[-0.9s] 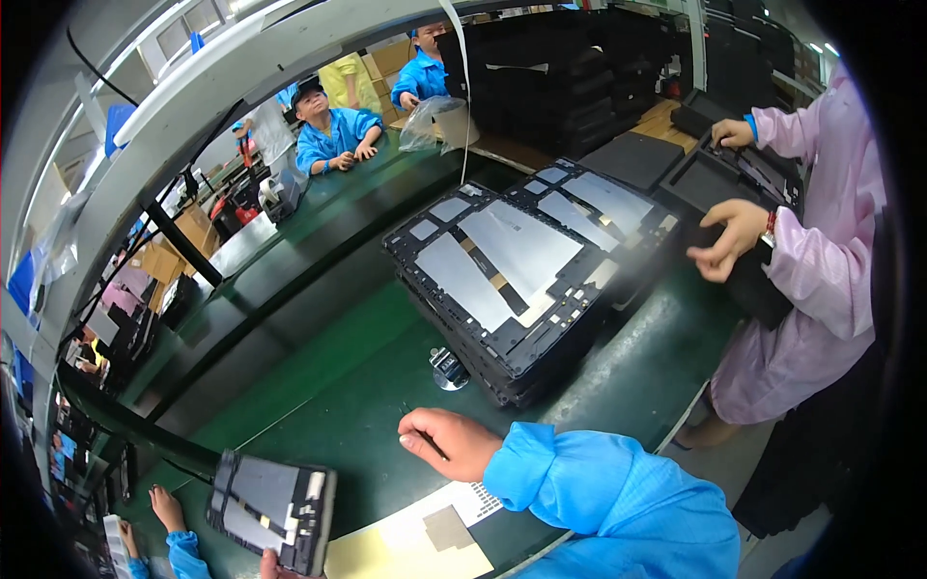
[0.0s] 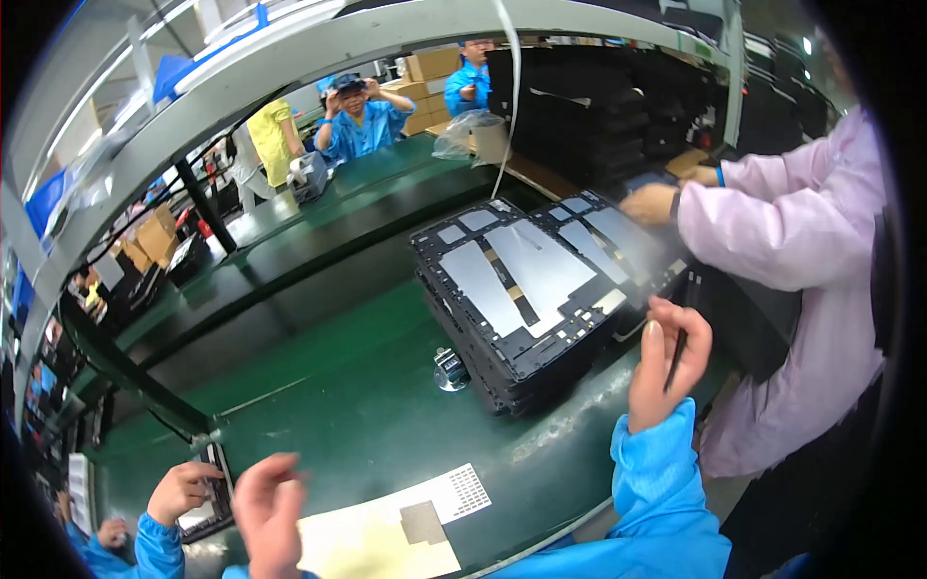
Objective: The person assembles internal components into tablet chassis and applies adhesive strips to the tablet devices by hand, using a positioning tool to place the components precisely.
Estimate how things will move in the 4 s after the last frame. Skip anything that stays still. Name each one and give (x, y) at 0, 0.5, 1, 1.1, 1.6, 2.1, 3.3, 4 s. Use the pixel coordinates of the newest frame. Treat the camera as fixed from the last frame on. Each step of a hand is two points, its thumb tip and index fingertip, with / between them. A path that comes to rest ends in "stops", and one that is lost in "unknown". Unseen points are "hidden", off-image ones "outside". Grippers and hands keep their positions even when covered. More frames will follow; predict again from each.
stack of black and silver tablet chassis: (511, 285) (521, 285) (520, 290) (526, 287) (466, 309) (330, 409) stops
black tweezers: (676, 355) hidden hidden hidden hidden (419, 419) (476, 392) (423, 423)
left hand: (307, 479)/(298, 452) (522, 363)/(489, 349) (529, 370)/(488, 338) (536, 377)/(483, 339) (464, 448)/(414, 369) (304, 474)/(315, 444) (306, 477)/(303, 440) (316, 478)/(297, 438)
right hand: (651, 332)/(671, 315) (629, 307)/(618, 287) (627, 313)/(616, 288) (633, 316)/(622, 288) (607, 386)/(606, 329) (409, 475)/(409, 431) (474, 379)/(464, 354) (409, 432)/(403, 422)

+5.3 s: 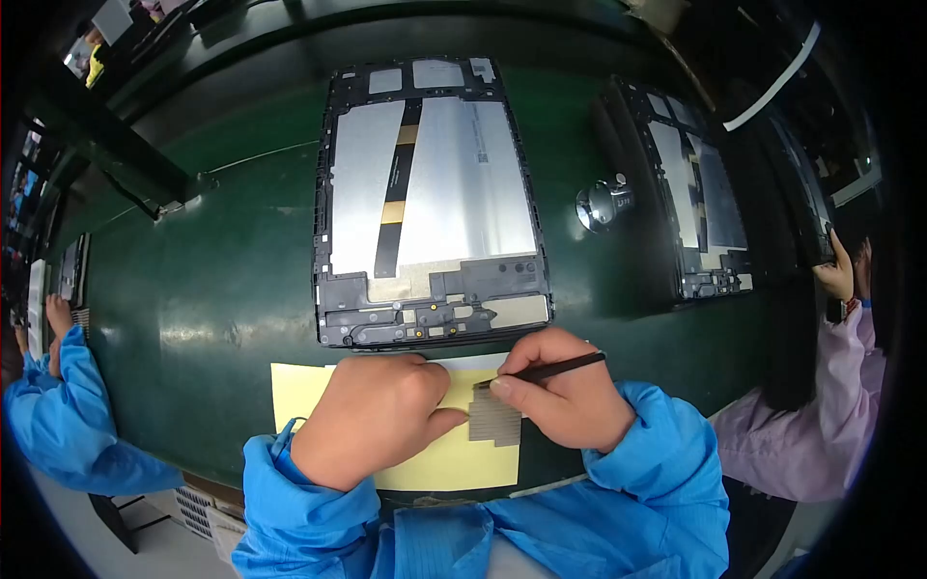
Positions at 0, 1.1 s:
black tweezers: (542, 371) (568, 327)
small gray adhesive strip: (482, 394) (439, 351)
left hand: (450, 420)/(421, 403) (435, 430)/(414, 421)
right hand: (500, 392)/(510, 373) (489, 350)/(508, 323)

